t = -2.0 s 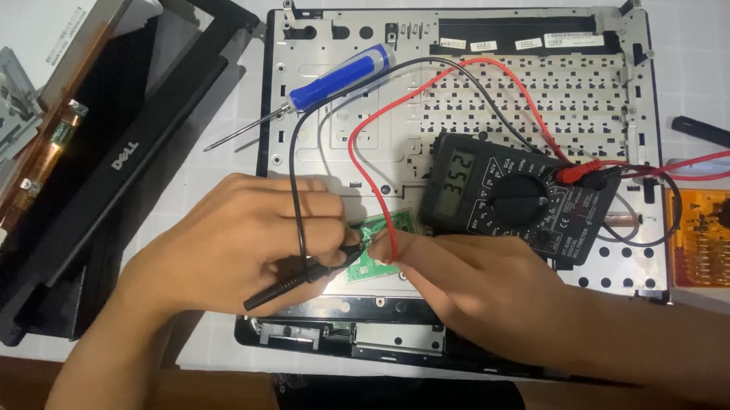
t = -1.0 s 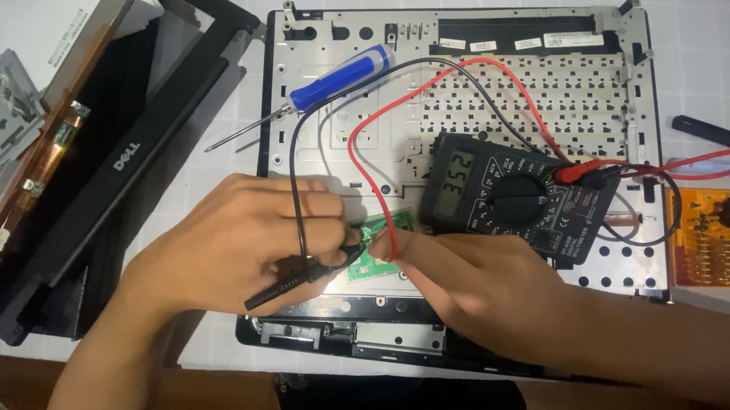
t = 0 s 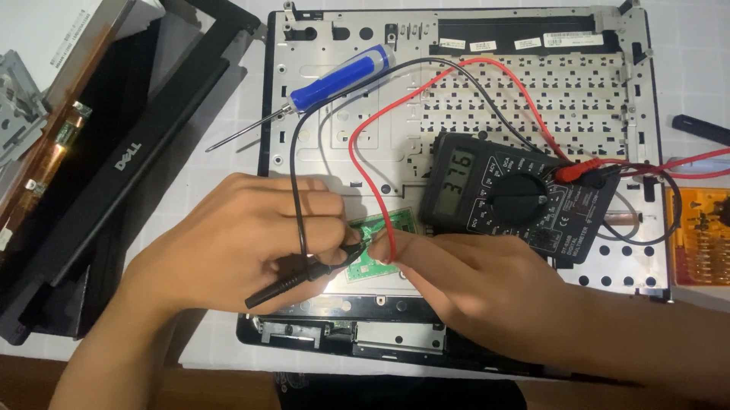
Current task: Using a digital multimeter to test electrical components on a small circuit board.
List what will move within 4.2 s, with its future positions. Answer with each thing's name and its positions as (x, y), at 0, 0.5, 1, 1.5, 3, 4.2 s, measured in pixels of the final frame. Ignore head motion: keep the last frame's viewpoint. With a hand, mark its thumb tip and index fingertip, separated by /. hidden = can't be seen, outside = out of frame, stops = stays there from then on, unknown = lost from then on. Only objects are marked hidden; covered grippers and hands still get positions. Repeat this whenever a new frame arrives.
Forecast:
red multimeter test lead: (392, 240) (392, 240) (392, 240) (394, 238) (410, 230) (402, 235)

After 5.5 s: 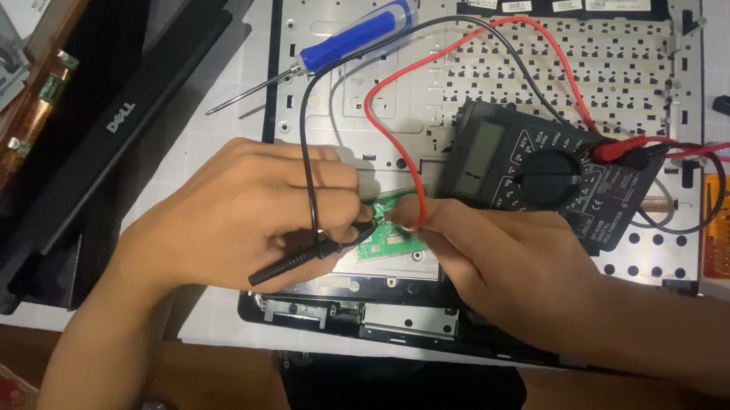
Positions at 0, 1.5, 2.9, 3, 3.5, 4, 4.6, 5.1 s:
red multimeter test lead: (422, 211) (420, 209) (445, 191) (434, 198) (429, 203) (430, 202) (429, 205) (422, 206)
left hand: (352, 232)/(326, 237) (351, 231)/(325, 236) (347, 238)/(322, 244) (352, 236)/(319, 246) (355, 230)/(325, 239) (358, 233)/(333, 240) (359, 237)/(352, 232) (360, 237)/(334, 238)
right hand: (431, 234)/(411, 219) (431, 232)/(407, 216) (441, 208)/(428, 201) (413, 231)/(408, 218) (410, 223)/(397, 214) (418, 223)/(399, 213) (421, 224)/(404, 217) (412, 234)/(404, 222)

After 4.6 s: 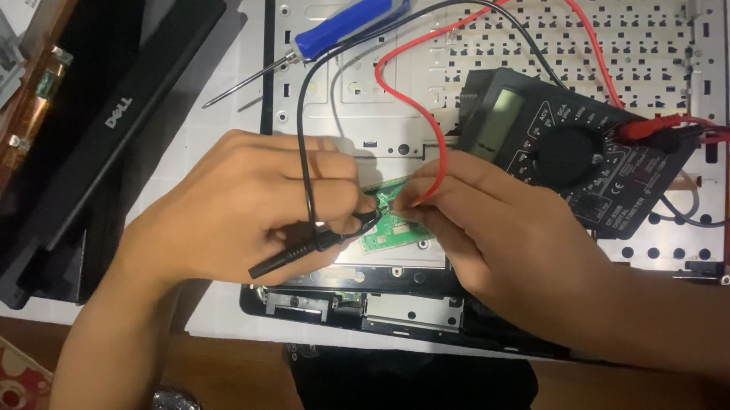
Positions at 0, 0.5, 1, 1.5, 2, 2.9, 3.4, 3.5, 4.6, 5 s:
red multimeter test lead: (430, 192) (422, 193) (424, 195) (423, 195) (423, 195) (423, 195) (425, 193) (424, 193) (419, 208) (435, 192)
left hand: (358, 227)/(351, 222) (358, 226)/(332, 228) (360, 224)/(334, 230) (366, 222)/(340, 227) (364, 223)/(342, 227) (360, 221)/(325, 229) (360, 226)/(327, 230) (361, 222)/(325, 231) (361, 222)/(332, 229) (359, 224)/(336, 228)
right hand: (422, 212)/(404, 206) (413, 222)/(404, 211) (412, 217)/(402, 205) (410, 218)/(403, 205) (409, 221)/(401, 206) (411, 220)/(400, 206) (408, 222)/(398, 203) (409, 221)/(399, 203) (428, 231)/(404, 210) (416, 214)/(404, 206)

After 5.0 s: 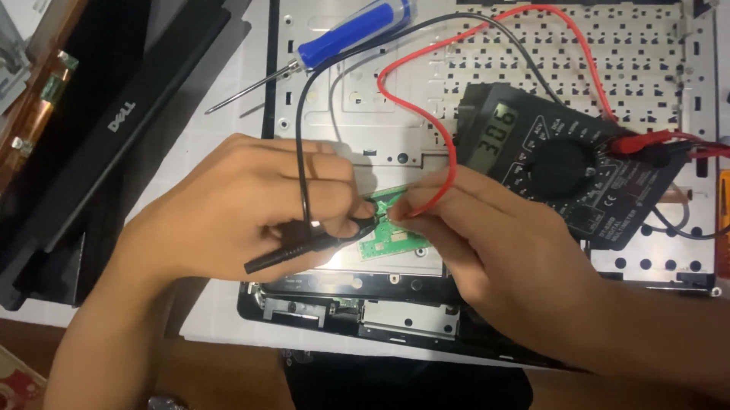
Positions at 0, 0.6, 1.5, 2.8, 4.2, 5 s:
red multimeter test lead: (433, 202) (423, 210) (417, 208) (418, 208) (423, 201) (405, 203)
right hand: (414, 223)/(402, 215) (408, 231)/(397, 223) (404, 234)/(395, 221) (407, 233)/(396, 223) (410, 226)/(403, 212) (409, 228)/(404, 218)

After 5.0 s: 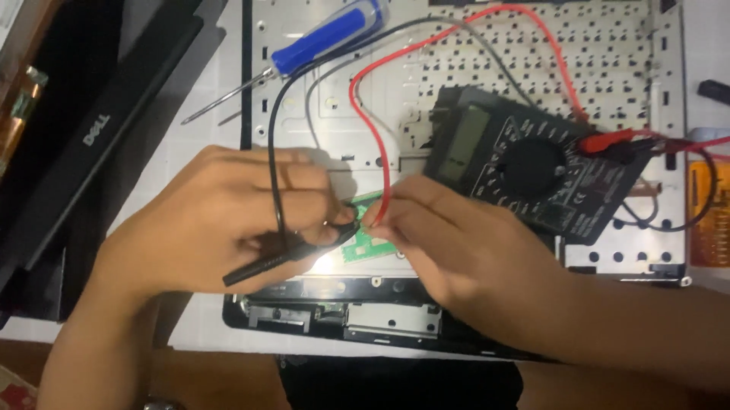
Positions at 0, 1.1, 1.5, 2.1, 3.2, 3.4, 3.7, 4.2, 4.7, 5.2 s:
black multimeter probe: (289, 255) (287, 253) (287, 253) (288, 254) (288, 255) (287, 254) (246, 259) (262, 234) (251, 222) (258, 227)
red multimeter test lead: (383, 208) (400, 207) (398, 206) (395, 205) (397, 207) (404, 204) (437, 199) (424, 211) stops
small green circuit board: (368, 230) (368, 230) (368, 230) (368, 230) (368, 230) (368, 230) (368, 230) (361, 229) (356, 223) (355, 222)
left hand: (342, 243)/(321, 246) (330, 238)/(329, 234) (332, 241)/(330, 233) (330, 244)/(335, 233) (329, 245)/(335, 232) (333, 239)/(335, 234) (314, 262)/(278, 250) (314, 238)/(300, 225) (305, 233)/(284, 221) (308, 231)/(294, 222)
right hand: (387, 233)/(381, 224) (388, 226)/(380, 220) (391, 228)/(381, 223) (385, 227)/(380, 221) (385, 231)/(382, 221) (397, 228)/(382, 217) (419, 223)/(405, 202) (406, 236)/(394, 219) (406, 230)/(393, 213) (409, 228)/(394, 206)

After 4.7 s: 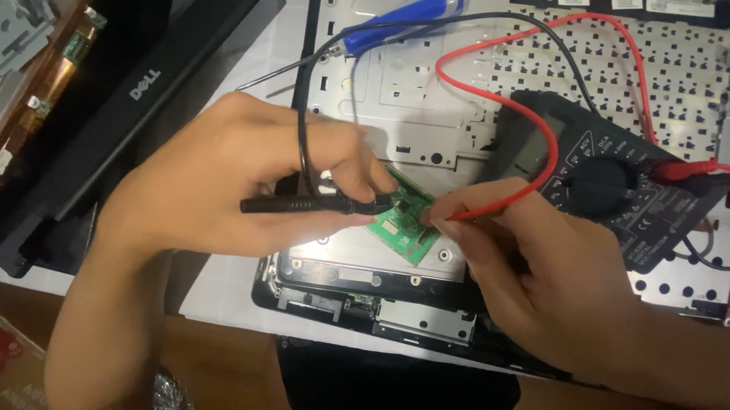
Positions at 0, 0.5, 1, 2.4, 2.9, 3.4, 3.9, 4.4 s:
black multimeter probe: (316, 204) (319, 210) (321, 195) (351, 154) (301, 103) (342, 175) (351, 180) (330, 217)
red multimeter test lead: (479, 211) (473, 209) (472, 213) (495, 226) (494, 207) (490, 201) (472, 216) (454, 218)
small green circuit board: (405, 218) (402, 217) (399, 222) (411, 225) (386, 215) (402, 223) stops
left hand: (368, 221)/(349, 206) (368, 220)/(355, 209) (362, 217)/(355, 203) (397, 202)/(405, 192) (370, 164)/(361, 147) (378, 214)/(369, 191) (390, 220)/(379, 202) (357, 233)/(358, 227)
right hand: (458, 231)/(445, 212) (459, 229)/(445, 205) (451, 235)/(442, 213) (475, 244)/(465, 223) (461, 222)/(462, 207) (473, 219)/(462, 203) (449, 239)/(443, 214) (432, 233)/(420, 221)

